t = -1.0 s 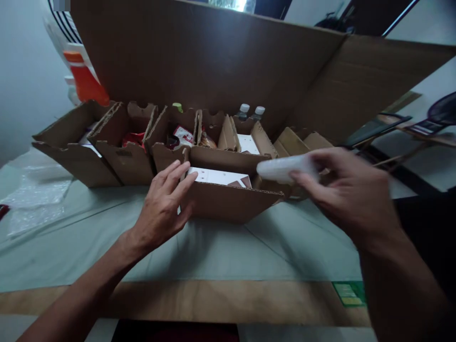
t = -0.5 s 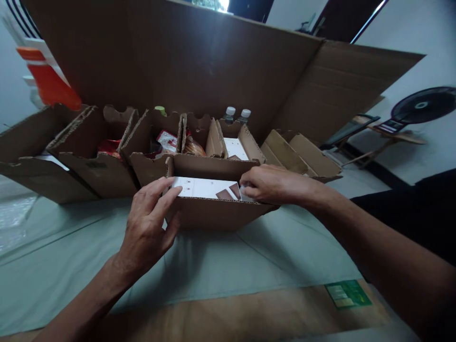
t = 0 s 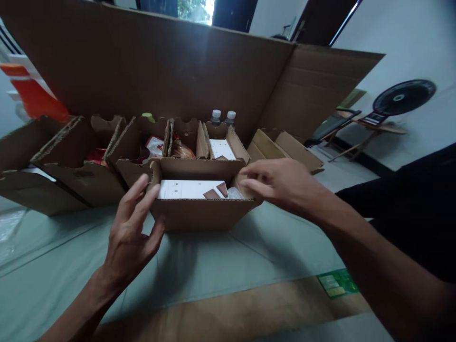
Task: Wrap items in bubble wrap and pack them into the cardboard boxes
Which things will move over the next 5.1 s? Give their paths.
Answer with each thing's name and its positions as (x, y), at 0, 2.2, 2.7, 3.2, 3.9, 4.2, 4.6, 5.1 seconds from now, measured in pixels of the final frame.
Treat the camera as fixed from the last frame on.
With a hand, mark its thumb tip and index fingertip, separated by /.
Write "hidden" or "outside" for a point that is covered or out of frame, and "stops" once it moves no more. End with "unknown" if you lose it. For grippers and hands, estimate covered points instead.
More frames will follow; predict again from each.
cardboard box with white carton: (203, 201) (272, 250) (292, 215) (275, 192) (256, 162) stops
cardboard box with white carton: (222, 144) (222, 144) (222, 144) (222, 144) (222, 144) (222, 144) (229, 187) (296, 274)
left hand: (162, 214)/(161, 185) (219, 266)/(206, 225) (280, 261)/(258, 220) (266, 246)/(249, 214) (263, 249)/(251, 217) (264, 255)/(256, 222) (216, 285)/(221, 260) (229, 287)/(218, 237)

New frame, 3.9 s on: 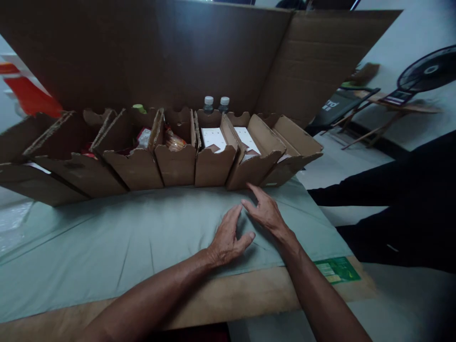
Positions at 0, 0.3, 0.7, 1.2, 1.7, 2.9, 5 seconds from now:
cardboard box with white carton: (214, 150) (214, 150) (216, 174) (279, 255) (170, 190) (165, 185) (157, 186)
bubble wrap strip: hidden outside outside outside outside outside (39, 232)
left hand: (252, 236)/(242, 206) (254, 241)/(247, 210) (202, 268)/(208, 246) (211, 270)/(202, 223) (131, 216)/(114, 191) (133, 220)/(127, 203) (19, 260)/(18, 260)
right hand: (244, 199)/(242, 185) (224, 172)/(222, 152) (230, 195)/(223, 193) (311, 313)/(315, 278) (199, 214)/(201, 201) (153, 195)/(174, 179) (197, 241)/(197, 232)

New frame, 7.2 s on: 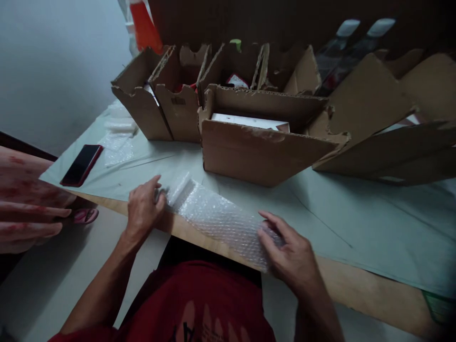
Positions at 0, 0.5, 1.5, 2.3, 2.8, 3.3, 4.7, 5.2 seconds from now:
bubble wrap strip: (217, 219) (232, 213) (242, 206) (231, 208) (187, 213) (178, 193) (181, 190) (183, 194)
left hand: (161, 192)/(161, 177) (179, 188)/(180, 174) (187, 192)/(194, 187) (178, 191)/(173, 187) (170, 152)/(174, 140) (155, 244)/(161, 200) (168, 211)/(172, 197) (170, 206)/(174, 191)
right hand: (262, 228)/(257, 212) (284, 216)/(280, 207) (224, 205)/(213, 196) (286, 203)/(284, 202) (203, 267)/(189, 250) (201, 209)/(185, 209) (190, 210)/(182, 205) (191, 207)/(183, 200)

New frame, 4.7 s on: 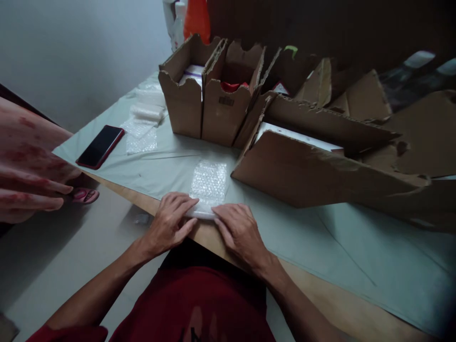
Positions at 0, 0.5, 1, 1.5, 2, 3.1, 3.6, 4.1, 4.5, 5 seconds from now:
cardboard box with white carton: (313, 160) (313, 160) (313, 160) (313, 160) (313, 160) (313, 160) (311, 165) (277, 144) (318, 217) (400, 223)
bubble wrap strip: (207, 195) (208, 199) (207, 198) (221, 242) (380, 242) (406, 163) hidden hidden hidden hidden
left hand: (193, 217)/(200, 202) (197, 212)/(203, 196) (191, 204)/(189, 190) (222, 245)/(213, 234) (245, 224)/(236, 195) (238, 207)/(239, 203) (270, 176)/(255, 144) (237, 194)/(219, 155) (254, 246)/(246, 212) (311, 205)/(308, 166)
right hand: (217, 219)/(207, 212) (218, 216)/(209, 206) (219, 211)/(213, 202) (235, 254)/(229, 238) (404, 254)/(386, 225) (405, 155)/(377, 153) (354, 211)/(374, 182) (326, 199)/(344, 170) (358, 271)/(379, 246) (406, 304)/(441, 291)

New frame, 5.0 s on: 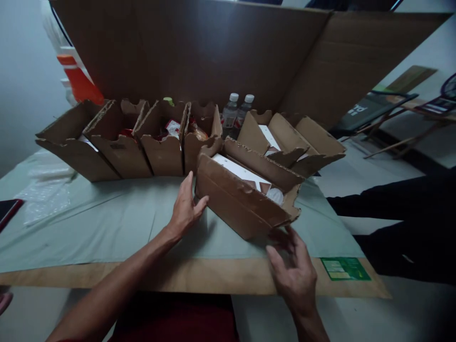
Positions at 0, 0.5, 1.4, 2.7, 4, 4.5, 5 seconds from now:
cardboard box with white carton: (246, 192) (258, 197) (235, 128) stops
cardboard box with snack bag: (202, 131) (202, 131) (202, 131) (199, 149) hidden (218, 179) (218, 179)
bubble wrap strip: (51, 172) (51, 172) (51, 172) (51, 172) (51, 172) (62, 169) (126, 216)
left hand: (206, 200)/(195, 174) (242, 254)/(233, 210) (218, 184)/(215, 172) (144, 244)/(151, 235) (163, 229)/(164, 209) (54, 171)/(57, 168) (106, 233)/(112, 231)
right hand: (270, 243)/(283, 224) (273, 226)/(272, 217) (249, 201)/(247, 194) (205, 165)/(201, 163) unknown

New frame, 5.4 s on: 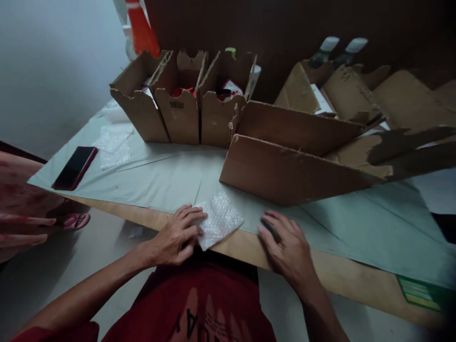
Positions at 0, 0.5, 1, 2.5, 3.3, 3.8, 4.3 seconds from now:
bubble wrap strip: (218, 219) (218, 232) (264, 247) (239, 220) (231, 212) (237, 211) (231, 200)
left hand: (191, 239)/(202, 237) (205, 231)/(215, 192) (185, 211)/(192, 213) (194, 203)/(199, 205) (205, 214)/(212, 209) (194, 202)/(195, 190) (188, 189)/(190, 178)
right hand: (261, 225)/(259, 217) (246, 228)/(238, 227) (326, 239)/(318, 246) (283, 224)/(274, 225) (227, 230)/(221, 215) (277, 220)/(278, 215) (259, 235)/(265, 213)

